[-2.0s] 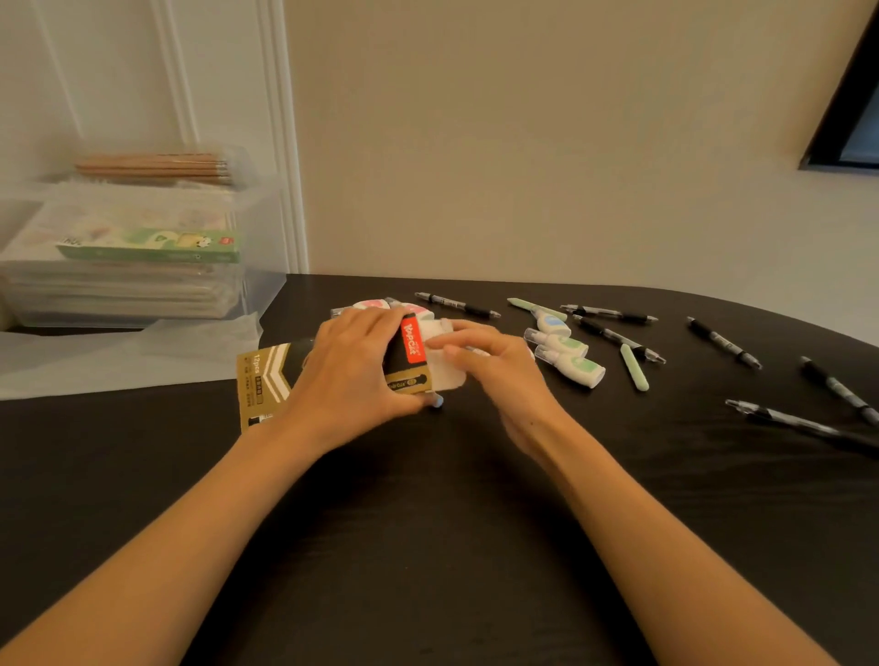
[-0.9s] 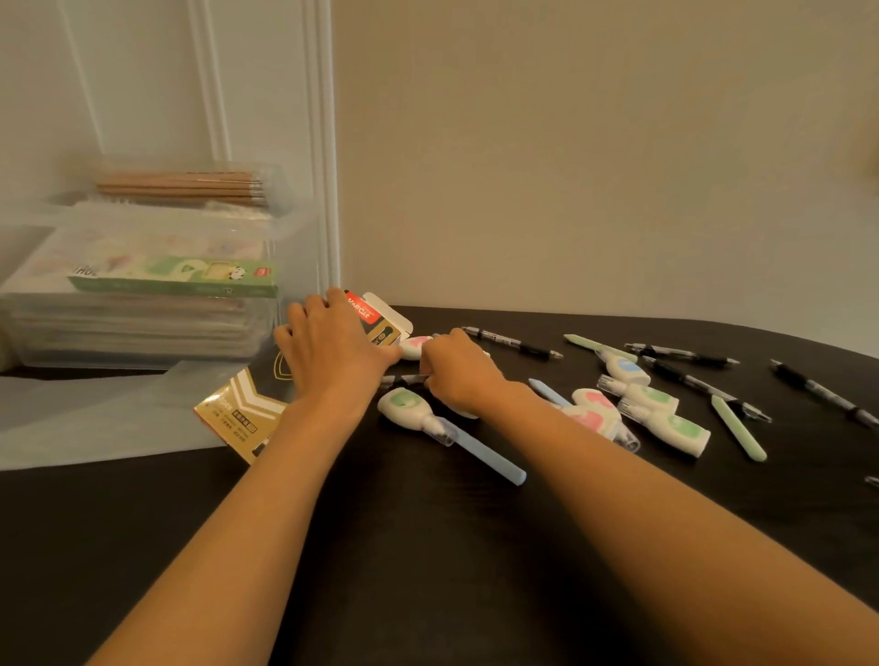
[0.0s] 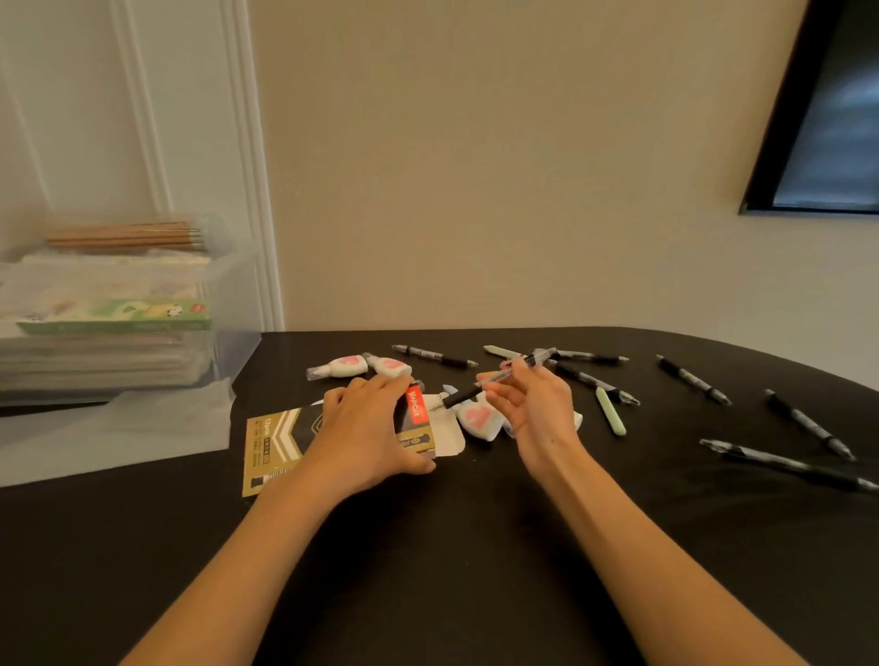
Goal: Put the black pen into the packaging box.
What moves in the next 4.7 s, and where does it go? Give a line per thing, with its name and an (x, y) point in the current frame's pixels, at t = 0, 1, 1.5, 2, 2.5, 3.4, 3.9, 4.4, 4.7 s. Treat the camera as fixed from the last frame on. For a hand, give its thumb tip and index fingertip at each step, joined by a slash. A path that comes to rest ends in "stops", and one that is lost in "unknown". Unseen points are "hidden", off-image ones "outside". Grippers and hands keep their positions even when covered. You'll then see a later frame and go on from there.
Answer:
black and gold pen box: (341, 439) (352, 445) (358, 405) (330, 369) (336, 367) (340, 437) (353, 441) (351, 438) (346, 436)
black pen: (434, 356) (434, 356) (434, 356) (441, 357) (444, 325) (493, 385) (456, 403) (435, 411) (439, 408)
left hand: (443, 453)/(417, 357) (459, 464)/(441, 368) (454, 424)/(435, 345) (409, 366)/(379, 332) (412, 368)/(386, 333) (435, 462)/(424, 374) (437, 472)/(434, 387) (441, 473)/(431, 387) (437, 466)/(428, 380)
right hand: (514, 355)/(495, 357) (422, 415)/(409, 408) (469, 372)/(450, 359) (453, 343)/(456, 343) (449, 339)/(450, 348) (479, 384)/(477, 378) (449, 397)/(432, 393) (444, 408)/(440, 397) (455, 406)/(452, 397)

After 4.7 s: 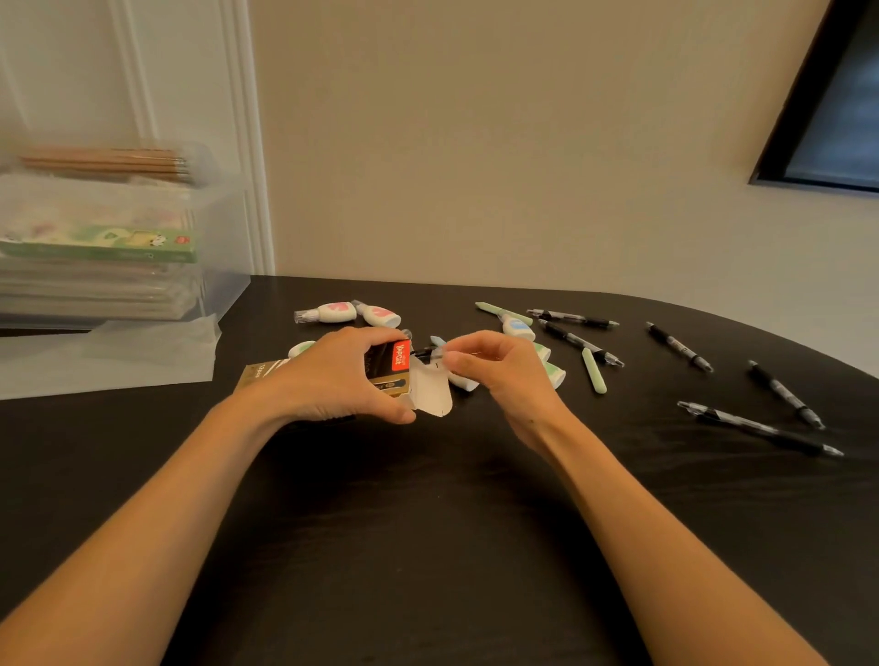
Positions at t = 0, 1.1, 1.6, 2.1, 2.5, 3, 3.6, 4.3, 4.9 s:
black and gold pen box: (330, 376) (468, 340) (465, 332) (446, 347) (446, 344) (420, 339) (323, 372) (357, 379) (370, 382)
black pen: (582, 343) (582, 343) (591, 344) (559, 352) (548, 350) (589, 318) (473, 322) (462, 339) (460, 348)
left hand: (418, 409)/(416, 328) (546, 355)/(534, 284) (538, 352)/(534, 284) (522, 361)/(511, 286) (521, 355)/(509, 284) (506, 354)/(491, 277) (423, 378)/(400, 300) (449, 404)/(437, 326) (469, 415)/(455, 338)
right hand: (440, 353)/(437, 344) (621, 358)/(624, 346) (618, 350)/(618, 347) (607, 359)/(600, 342) (555, 360)/(561, 360) (620, 316)/(618, 312) (528, 324)/(516, 316) (483, 334)/(487, 321) (468, 346)/(472, 340)

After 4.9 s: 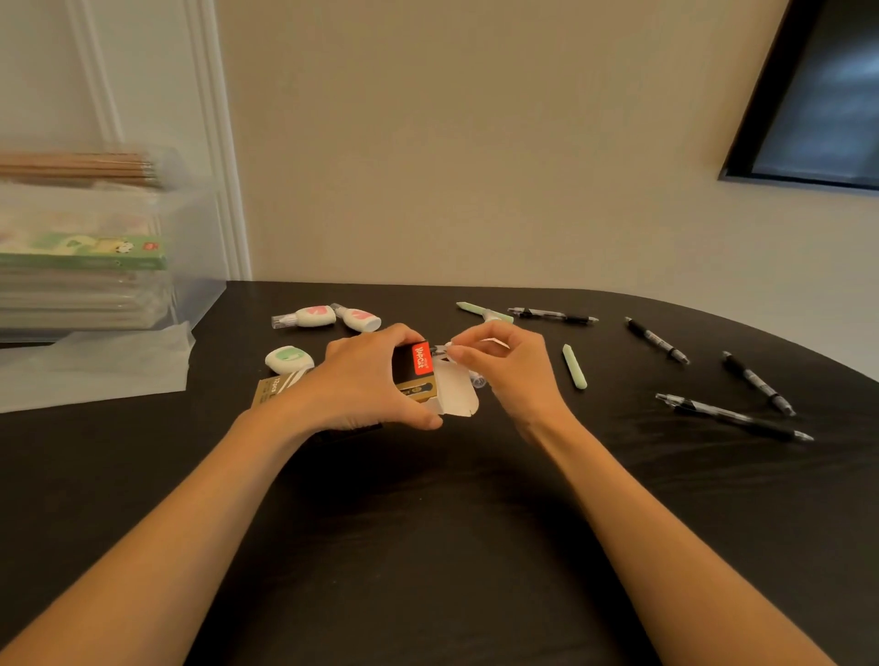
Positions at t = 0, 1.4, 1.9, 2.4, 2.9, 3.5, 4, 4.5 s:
black and gold pen box: (349, 386) (388, 388) (521, 390) (549, 390) (427, 370) (338, 386) stops
black pen: (733, 417) (733, 417) (733, 417) (716, 420) (606, 386) (494, 335) (465, 350) (472, 345)
left hand: (450, 415)/(434, 338) (493, 415)/(469, 325) (630, 419)/(595, 322) (656, 408)/(619, 316) (531, 386)/(498, 297) (442, 401)/(414, 313) (437, 387)/(402, 307) (443, 393)/(406, 310)
right hand: (447, 346)/(451, 341) (508, 350)/(483, 336) (686, 403)/(699, 396) (656, 398)/(651, 384) (592, 334)/(578, 339) (530, 314)/(519, 325) (487, 326)/(480, 335) (509, 314)/(504, 325)

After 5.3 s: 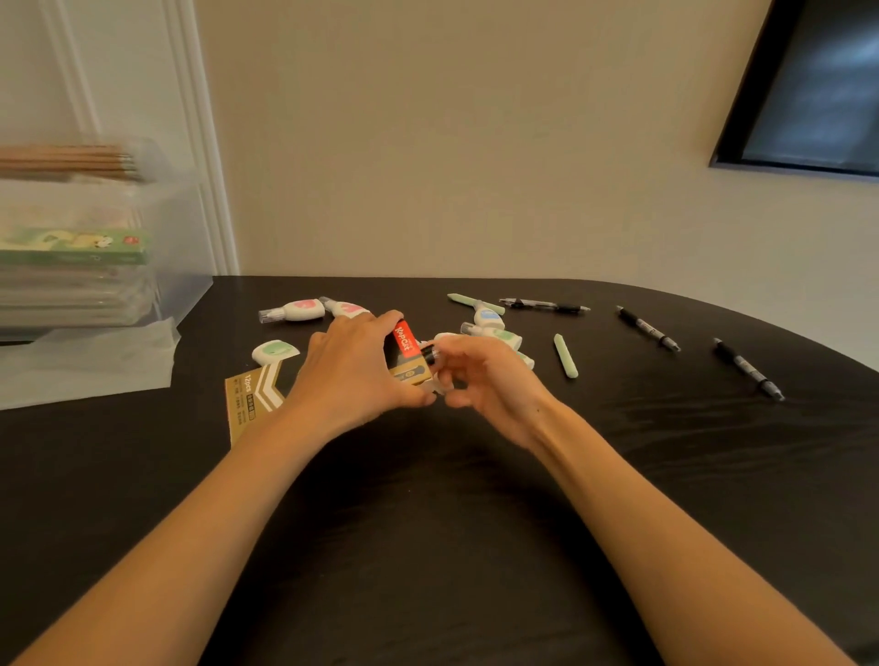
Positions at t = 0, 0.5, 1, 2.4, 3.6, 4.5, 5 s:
black and gold pen box: (330, 380) (333, 378) (393, 333) (387, 342) (383, 377) (520, 335) (480, 346)
black pen: (545, 305) (545, 305) (545, 305) (515, 293) hidden hidden hidden
left hand: (440, 389)/(404, 306) (445, 390)/(410, 301) (493, 341)/(456, 271) (487, 349)/(455, 277) (487, 382)/(452, 299) (599, 342)/(575, 280) (571, 348)/(541, 275)
right hand: (430, 345)/(423, 356) (430, 372)/(418, 383) (495, 314)/(481, 316) (520, 271)/(521, 274) (464, 361)/(449, 353) (654, 338)/(660, 345) (677, 321)/(674, 315)

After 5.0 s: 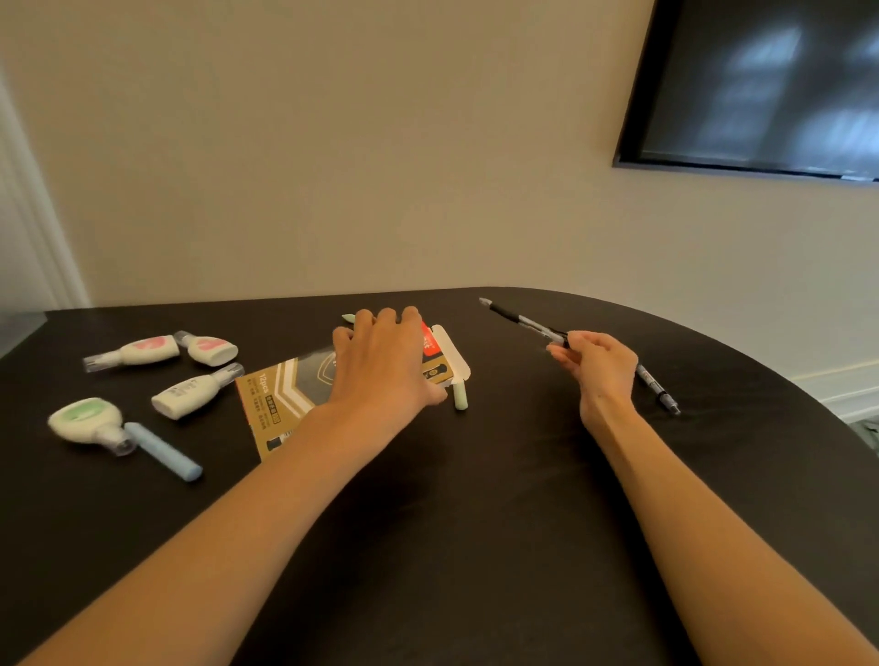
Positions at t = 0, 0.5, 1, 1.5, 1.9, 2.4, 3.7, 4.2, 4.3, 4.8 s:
black and gold pen box: (346, 384) (200, 442) (174, 456) (208, 452) (289, 427) (415, 397) (131, 446) (101, 457) (102, 456) (124, 455)
black pen: (538, 328) (379, 374) (273, 398) hidden hidden hidden hidden hidden hidden hidden
black pen: (652, 384) (652, 384) (652, 384) (652, 384) (652, 384) (652, 384) (288, 373) (281, 358) (284, 361) (260, 376)
left hand: (450, 380)/(416, 297) (334, 426)/(288, 326) (314, 442)/(272, 338) (342, 442)/(302, 337) (412, 430)/(375, 331) (516, 409)/(489, 318) (283, 420)/(240, 318) (250, 457)/(224, 336) (252, 456)/(223, 337) (275, 459)/(233, 326)
right hand: (572, 336)/(569, 329) (447, 350)/(433, 344) (313, 381)/(303, 385) (311, 392)/(294, 384) (368, 387)/(343, 389) (632, 377)/(658, 359) (345, 364)/(325, 361) (310, 338)/(323, 326) (314, 346)/(322, 332) (266, 369)/(263, 359)

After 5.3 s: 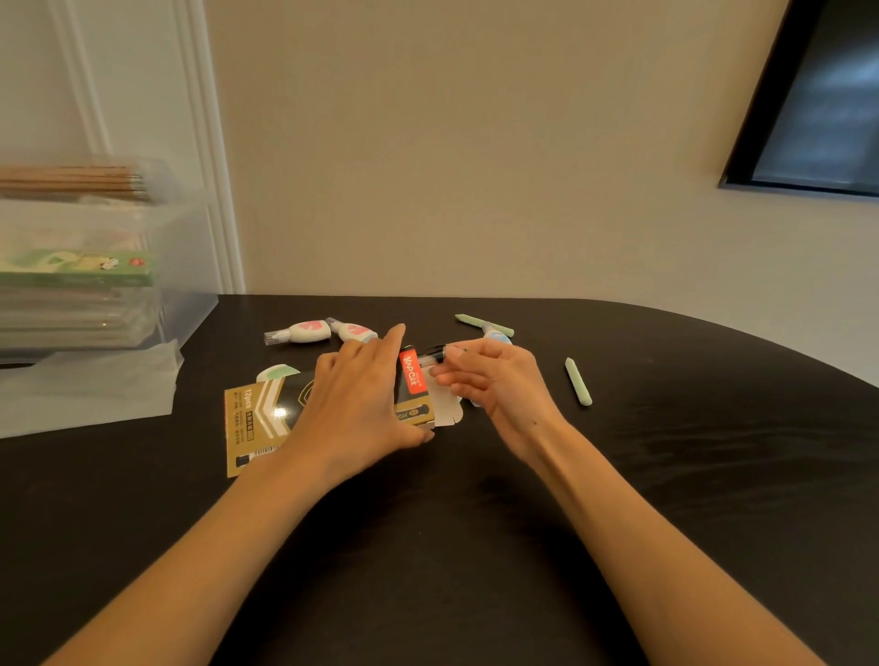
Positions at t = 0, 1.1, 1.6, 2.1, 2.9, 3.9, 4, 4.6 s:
black and gold pen box: (330, 409) (380, 364) (389, 382) (375, 386) (376, 392) (374, 389) (370, 383) (304, 178)
left hand: (445, 423)/(409, 307) (456, 298)/(370, 241) (413, 281)/(374, 247) (385, 297)/(320, 282) (399, 300)/(357, 282) (329, 286)/(345, 275) (315, 300)/(318, 280) (226, 161)/(237, 179)
right hand: (443, 348)/(437, 348) (448, 365)/(428, 333) (430, 345)/(411, 335) (430, 274)/(406, 287) (410, 260)/(408, 260) (393, 304)/(390, 286) (393, 288)/(406, 275) (368, 155)/(369, 147)

